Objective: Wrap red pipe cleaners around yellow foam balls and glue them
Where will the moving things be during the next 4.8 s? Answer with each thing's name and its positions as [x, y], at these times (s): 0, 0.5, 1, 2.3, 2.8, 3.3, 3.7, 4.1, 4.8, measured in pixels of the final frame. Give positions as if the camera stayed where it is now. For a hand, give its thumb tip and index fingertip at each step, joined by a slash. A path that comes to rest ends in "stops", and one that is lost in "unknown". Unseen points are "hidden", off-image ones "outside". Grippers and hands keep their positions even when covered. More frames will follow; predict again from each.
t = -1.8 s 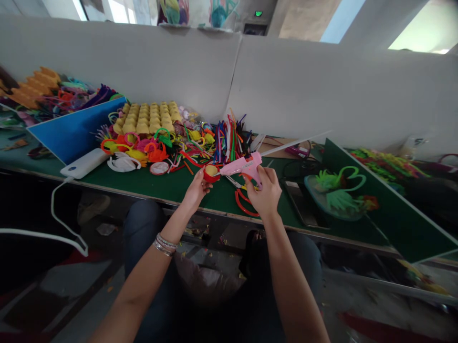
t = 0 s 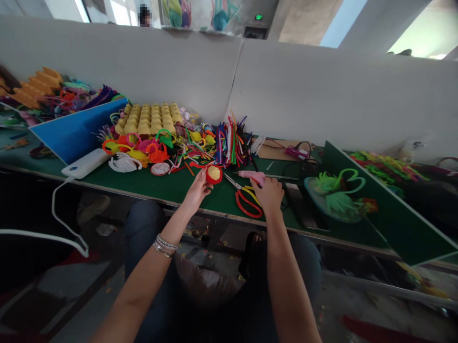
left hand: [205, 169]/[210, 167] [217, 184]/[219, 170] [218, 185]/[219, 171] [213, 180]/[211, 165] [215, 182]/[216, 167] [213, 180]/[214, 167] stops
right hand: [254, 180]/[263, 180] [243, 176]/[235, 182] [230, 187]/[230, 188] [220, 184]/[217, 192] [222, 185]/[221, 194] [221, 186]/[216, 193] [220, 185]/[217, 195] [219, 185]/[218, 197] [219, 185]/[219, 198]

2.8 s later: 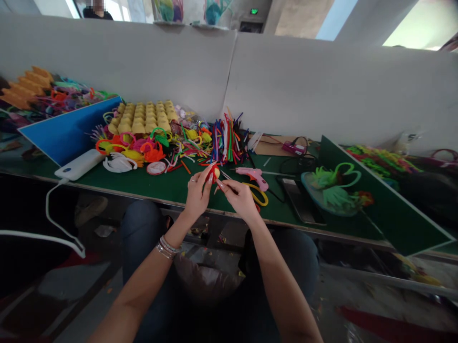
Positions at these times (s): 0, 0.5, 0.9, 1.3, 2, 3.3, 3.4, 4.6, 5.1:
right hand: [218, 182]/[217, 192] [216, 184]/[212, 191] [215, 182]/[213, 193] [215, 182]/[215, 195] [214, 182]/[215, 196] [218, 181]/[221, 196] [219, 180]/[221, 196] [226, 183]/[225, 186] [226, 182]/[226, 190]

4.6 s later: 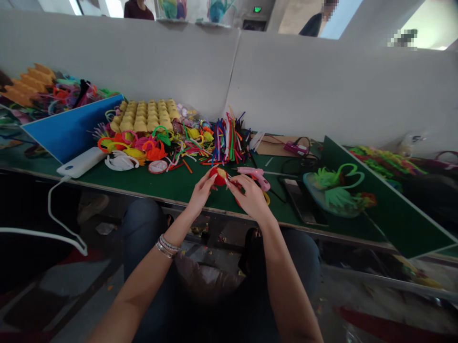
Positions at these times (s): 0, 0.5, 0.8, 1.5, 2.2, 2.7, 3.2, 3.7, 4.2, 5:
yellow foam ball wrapped in red pipe cleaner: [220, 177] [220, 176] [221, 176] [219, 174] [219, 174] [219, 175] [219, 176] [216, 174] [212, 171] [226, 180]
left hand: [215, 175]/[215, 168] [215, 176]/[214, 167] [215, 176]/[214, 167] [212, 172]/[213, 167] [211, 172]/[213, 166] [212, 172]/[214, 166] [213, 173]/[215, 167] [209, 171]/[212, 167] [203, 170]/[210, 171] [215, 176]/[221, 174]
right hand: [229, 183]/[227, 185] [228, 181]/[228, 190] [229, 182]/[231, 193] [230, 183]/[232, 192] [229, 184]/[232, 195] [228, 183]/[232, 197] [228, 183]/[233, 199] [227, 184]/[229, 193] [224, 190]/[229, 190] [225, 188]/[226, 173]

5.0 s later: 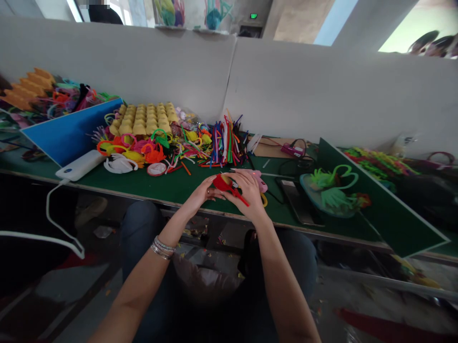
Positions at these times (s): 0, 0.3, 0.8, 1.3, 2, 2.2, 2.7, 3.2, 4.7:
yellow foam ball wrapped in red pipe cleaner: [223, 182] [230, 177] [225, 185] [219, 190] [218, 191] [217, 192] [220, 189] [221, 189] [217, 191]
left hand: [213, 178]/[219, 176] [210, 174]/[213, 173] [225, 200]/[222, 173] [219, 198]/[220, 175] [216, 198]/[220, 177] [217, 200]/[220, 177] [211, 183]/[203, 162] [202, 172]/[202, 166] [218, 202]/[219, 174]
right hand: [222, 190]/[224, 175] [230, 181]/[233, 172] [223, 193]/[230, 178] [220, 197]/[221, 184] [219, 199]/[221, 182] [218, 199]/[219, 182] [221, 194]/[221, 181] stops

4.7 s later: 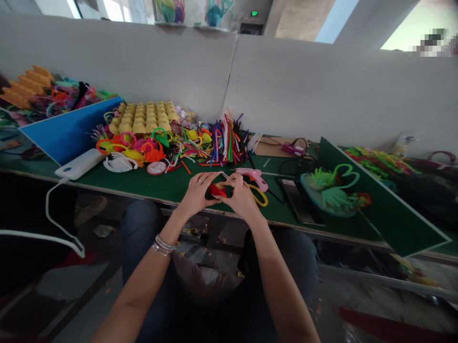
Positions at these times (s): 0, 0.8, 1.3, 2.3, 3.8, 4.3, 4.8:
yellow foam ball wrapped in red pipe cleaner: [218, 190] [211, 183] [214, 186] [209, 176] [197, 175] stops
scissors with red and yellow handles: [257, 195] [257, 195] [257, 195] [242, 191] [229, 184] stops
left hand: [219, 201]/[219, 173] [217, 187]/[210, 178] [220, 190]/[212, 172] [211, 180]/[208, 159] [205, 181]/[195, 167] [206, 183]/[195, 168] [207, 180]/[191, 167]
right hand: [219, 195]/[224, 179] [239, 183]/[244, 184] [241, 173]/[237, 176] [240, 198]/[246, 186] [220, 192]/[230, 178] [216, 191]/[226, 182] [220, 190]/[228, 181]

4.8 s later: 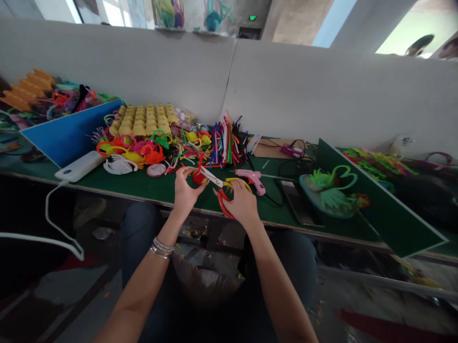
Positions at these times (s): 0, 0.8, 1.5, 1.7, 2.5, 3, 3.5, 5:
yellow foam ball wrapped in red pipe cleaner: [198, 177] [200, 179] [199, 180] [202, 179] [213, 193] stops
scissors with red and yellow handles: [225, 189] [224, 190] [222, 188] [227, 187] [232, 198] stops
left hand: [207, 182]/[191, 169] [206, 183]/[198, 175] [205, 184]/[197, 177] [210, 184]/[194, 177] [218, 199]/[212, 185] stops

